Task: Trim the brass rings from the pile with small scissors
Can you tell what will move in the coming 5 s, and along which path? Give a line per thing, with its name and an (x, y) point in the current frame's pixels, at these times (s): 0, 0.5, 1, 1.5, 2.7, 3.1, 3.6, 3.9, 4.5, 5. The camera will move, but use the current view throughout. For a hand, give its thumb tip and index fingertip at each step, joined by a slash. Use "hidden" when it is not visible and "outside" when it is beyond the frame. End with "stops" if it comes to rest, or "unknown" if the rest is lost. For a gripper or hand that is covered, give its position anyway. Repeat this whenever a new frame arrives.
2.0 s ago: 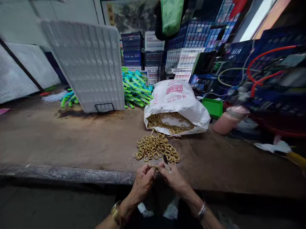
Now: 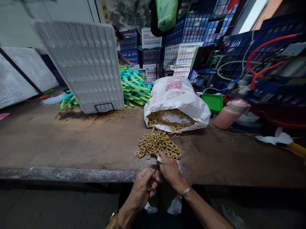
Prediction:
small scissors with black blades and white grip: (157, 158) (157, 156) (164, 160) (162, 159) (157, 161) (151, 154) (158, 153) (162, 159) (160, 158) (159, 157)
bunch of brass rings: (149, 185) (143, 181) hidden hidden hidden (141, 182) (141, 175) hidden hidden hidden
brass ring: hidden hidden (154, 166) (154, 166) (157, 175) hidden hidden hidden hidden hidden
brass ring: hidden hidden hidden hidden hidden hidden (153, 154) (154, 163) stops
left hand: (152, 169)/(154, 176) (145, 167)/(148, 169) (151, 163)/(151, 166) (154, 167)/(154, 172) (156, 176)/(156, 182) (143, 166)/(145, 172) (143, 163)/(143, 166) (148, 159)/(150, 159) (153, 162)/(151, 168) (150, 162)/(150, 169)
right hand: (163, 162)/(160, 159) (164, 159)/(159, 156) (155, 165)/(158, 171) (155, 161)/(159, 170) (163, 167)/(159, 166) (153, 156)/(153, 151) (156, 153)/(155, 155) (155, 161)/(156, 167) (153, 160)/(155, 164) (154, 159)/(154, 163)

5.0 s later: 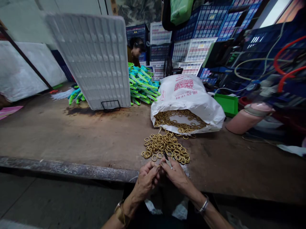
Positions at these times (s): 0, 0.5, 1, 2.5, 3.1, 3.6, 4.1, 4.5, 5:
small scissors with black blades and white grip: (167, 160) (161, 168) (163, 156) (170, 165) (174, 164) (165, 173) (161, 160) (154, 156) (164, 163)
bunch of brass rings: hidden hidden (152, 183) hidden hidden hidden (150, 190) (143, 185) (146, 178)
brass ring: hidden hidden hidden hidden (165, 169) (162, 175) (154, 175) hidden hidden
left hand: (158, 165)/(157, 172) (159, 166)/(157, 171) (154, 168)/(158, 176) (166, 172)/(160, 171) (164, 170)/(163, 176) (164, 172)/(160, 177) (152, 175)/(154, 181) (146, 171)/(148, 169) (147, 165)/(148, 167)
right hand: (162, 162)/(162, 166) (169, 177)/(161, 174) (166, 160)/(163, 157) (166, 166)/(168, 168) (167, 164)/(167, 168) (173, 181)/(163, 175) (167, 164)/(162, 162) (157, 158)/(156, 156) (158, 161)/(159, 164)

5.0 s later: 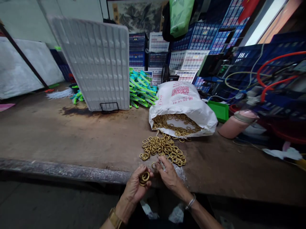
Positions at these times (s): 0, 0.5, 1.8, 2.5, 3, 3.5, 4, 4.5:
small scissors with black blades and white grip: (162, 165) (162, 168) (158, 172) (158, 162) (150, 157) (163, 158) (175, 159) (174, 163)
bunch of brass rings: (144, 179) hidden hidden (147, 184) (141, 182) (144, 175) (150, 167) (156, 170)
brass ring: (154, 166) (155, 168) (154, 172) (155, 173) hidden hidden hidden hidden
brass ring: hidden hidden hidden hidden hidden (160, 159) (164, 162) (164, 165)
left hand: (146, 166)/(146, 168) (153, 166)/(152, 171) (155, 168)/(151, 175) (151, 173)/(152, 181) (144, 169)/(146, 169) (149, 165)/(150, 170) (157, 162)/(158, 163) (165, 167)/(165, 173)
right hand: (157, 163)/(157, 165) (155, 166)/(156, 170) (165, 181)/(158, 176) (164, 168)/(158, 165) (157, 161)/(149, 153) (163, 160)/(160, 158) (167, 162)/(166, 160) (165, 165)/(165, 168)

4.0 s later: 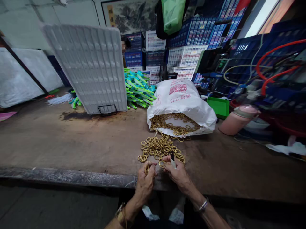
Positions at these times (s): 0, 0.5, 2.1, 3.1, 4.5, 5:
small scissors with black blades and white grip: (173, 160) (171, 164) (169, 171) (160, 162) (167, 170) (162, 167)
bunch of brass rings: (147, 170) (153, 173) (154, 192) hidden hidden hidden
brass ring: (162, 163) (161, 167) (167, 187) hidden hidden hidden
left hand: (154, 164)/(156, 166) (162, 169)/(162, 176) (165, 187)/(164, 196) (160, 196)/(159, 197) (156, 171)/(156, 179) (156, 177)/(157, 183)
right hand: (164, 164)/(163, 161) (162, 167)/(163, 170) (174, 177)/(168, 174) (166, 165)/(164, 163) (163, 170)/(163, 176) (168, 172)/(164, 170)

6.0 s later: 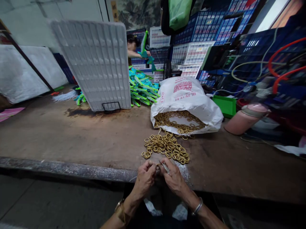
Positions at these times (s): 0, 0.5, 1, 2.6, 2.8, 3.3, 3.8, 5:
small scissors with black blades and white grip: (165, 167) (165, 162) (159, 169) (162, 159) (163, 160) (161, 161) hidden (150, 151)
left hand: (157, 163)/(156, 168) (155, 166)/(156, 173) (154, 164)/(153, 170) (152, 169)/(156, 169) (154, 170)/(158, 172) (154, 164)/(156, 173) (153, 164)/(154, 172) (144, 166)/(147, 170)
right hand: (161, 166)/(160, 168) (159, 162)/(159, 168) (165, 176)/(159, 174) (155, 165)/(157, 165) (155, 167)/(157, 168) (156, 164)/(158, 171) unknown

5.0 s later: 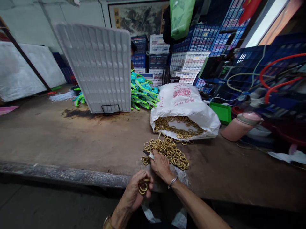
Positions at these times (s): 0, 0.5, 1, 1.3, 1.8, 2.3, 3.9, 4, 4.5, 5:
small scissors with black blades and white grip: (150, 155) (163, 167) (166, 165) (168, 163) (167, 171) (161, 167) (167, 160) (167, 162) (164, 161) (164, 161)
left hand: (146, 171)/(148, 176) (157, 166)/(156, 170) (160, 168)/(161, 174) (160, 166)/(158, 174) (156, 165)/(155, 171) (158, 169)/(156, 175) (155, 164)/(153, 171) (157, 166)/(155, 172) (156, 165)/(155, 171) (156, 166)/(157, 173)
right hand: (154, 157)/(154, 157) (162, 168)/(160, 168) unknown

